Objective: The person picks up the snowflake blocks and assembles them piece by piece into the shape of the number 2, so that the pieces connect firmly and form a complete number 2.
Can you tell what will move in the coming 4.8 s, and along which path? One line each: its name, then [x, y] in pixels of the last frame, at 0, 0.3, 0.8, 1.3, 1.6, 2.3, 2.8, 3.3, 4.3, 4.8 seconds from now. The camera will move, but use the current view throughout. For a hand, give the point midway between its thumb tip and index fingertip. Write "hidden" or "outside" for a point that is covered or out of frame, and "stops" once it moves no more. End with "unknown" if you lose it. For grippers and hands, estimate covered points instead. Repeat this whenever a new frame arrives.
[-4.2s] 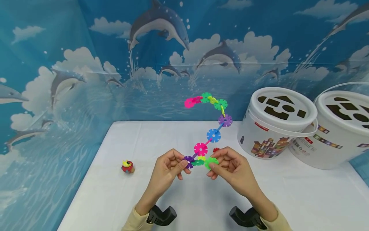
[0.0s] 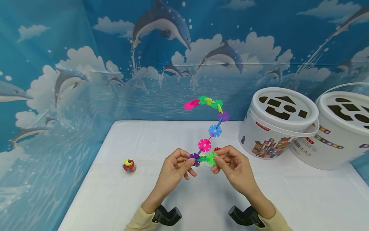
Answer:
multicolored snowflake block chain: [215, 131] [215, 134] [211, 136] [203, 130] [203, 130] [201, 129] [202, 130] [205, 132] [207, 133] [209, 136]
light green snowflake block: [211, 159] [209, 161] [201, 161] [195, 156] [195, 156] [194, 156] [195, 156] [197, 158] [199, 160] [199, 161]
red snowflake block: hidden hidden hidden [224, 161] [225, 160] [224, 159] [213, 157] [209, 159] [209, 161] [208, 163]
left hand: [198, 160] [209, 166] [209, 165] [201, 159] [200, 160] [200, 160] [200, 160] [202, 161] [204, 164] [205, 165]
right hand: [220, 157] [218, 159] [213, 161] [226, 151] [228, 159] [226, 160] [220, 156] [218, 162] [217, 162] [216, 165]

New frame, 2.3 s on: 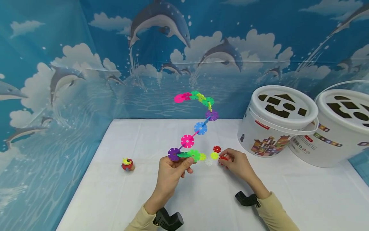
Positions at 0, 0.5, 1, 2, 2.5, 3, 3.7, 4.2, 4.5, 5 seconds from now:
multicolored snowflake block chain: [201, 128] [202, 129] [204, 131] [206, 132] [208, 135] [210, 137] [213, 139] [206, 135] [208, 137] [206, 134]
red snowflake block: [223, 157] [212, 157] [209, 158] [209, 160] [208, 162] [207, 161] [208, 162] [203, 158] stops
left hand: [199, 159] [200, 159] [202, 161] [204, 163] [204, 164] [205, 165] [206, 164] [200, 160] stops
right hand: [225, 159] [219, 155] [217, 161] [217, 161] [216, 164] [215, 162] [219, 161] [222, 151] [218, 156] [223, 161]

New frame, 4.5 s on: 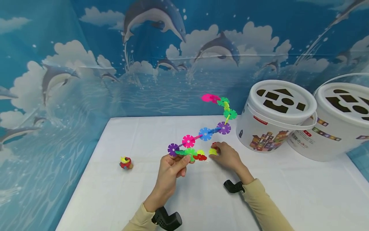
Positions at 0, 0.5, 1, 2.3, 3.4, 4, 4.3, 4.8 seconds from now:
yellow snowflake block: [213, 152] [219, 156] [218, 156] [213, 160] [211, 156] stops

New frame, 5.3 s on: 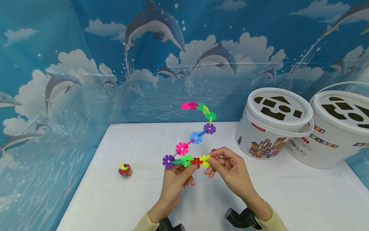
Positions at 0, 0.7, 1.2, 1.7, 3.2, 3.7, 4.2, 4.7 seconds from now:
multicolored snowflake block chain: [196, 137] [191, 141] [184, 138] [177, 134] [184, 137] [185, 138] [188, 140] [189, 140]
light green snowflake block: [187, 160] [183, 164] [176, 160] [170, 158] [174, 160] [175, 160] [178, 163] [179, 162]
red snowflake block: [197, 162] [192, 166] [184, 160] [179, 158] [183, 162] [185, 162] [188, 165] [188, 163]
yellow snowflake block: [205, 161] [201, 164] [193, 159] [188, 156] [193, 161] [194, 162] [197, 164] [198, 163]
yellow snowflake block: [200, 159] [200, 159] [200, 159] [200, 159] [209, 161] [205, 163] [208, 165] [209, 163]
left hand: [201, 164] [206, 168] [199, 162] [193, 160] [198, 165] [199, 165] [201, 168] [202, 166]
right hand: [215, 159] [210, 162] [211, 155] [208, 160] [217, 158] [213, 164] [215, 165] [216, 165]

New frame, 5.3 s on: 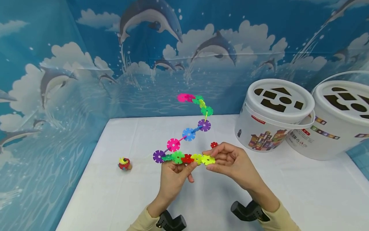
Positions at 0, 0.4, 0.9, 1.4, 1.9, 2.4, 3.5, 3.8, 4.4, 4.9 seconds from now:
multicolored snowflake block chain: [189, 134] [188, 135] [187, 135] [184, 135] [180, 133] [179, 133] [178, 132] [178, 132] [181, 133] [181, 134]
light green snowflake block: [178, 157] [178, 160] [178, 159] [175, 159] [172, 157] stops
red snowflake block: [187, 158] [188, 161] [188, 160] [185, 159] [181, 157] stops
yellow snowflake block: [197, 159] [197, 161] [197, 159] [194, 158] [191, 156] stops
yellow snowflake block: [208, 160] [208, 161] [207, 159] [203, 157] [201, 157] stops
white snowflake block: hidden hidden hidden hidden [207, 160] [209, 160] [211, 153] [211, 153] [207, 155] [207, 157]
right hand: [216, 162] [217, 165] [215, 161] [212, 160] [213, 152] [213, 162] [218, 150] [218, 152] [217, 155] [217, 156]

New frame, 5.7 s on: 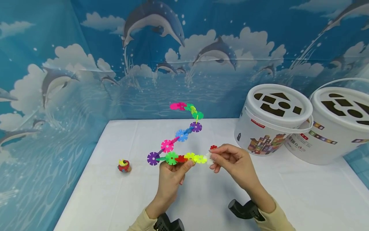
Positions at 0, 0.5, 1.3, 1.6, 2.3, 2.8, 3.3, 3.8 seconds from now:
multicolored snowflake block chain: [182, 135] [178, 134] [178, 134] [178, 134] [175, 132] [177, 133] [181, 134] [182, 134]
red snowflake block: [213, 148] [213, 148] [213, 149] [214, 151] [218, 155] [219, 158] stops
right hand: [218, 155] [226, 141] [220, 150] [220, 151] [222, 150] [223, 153] [224, 155] [225, 156]

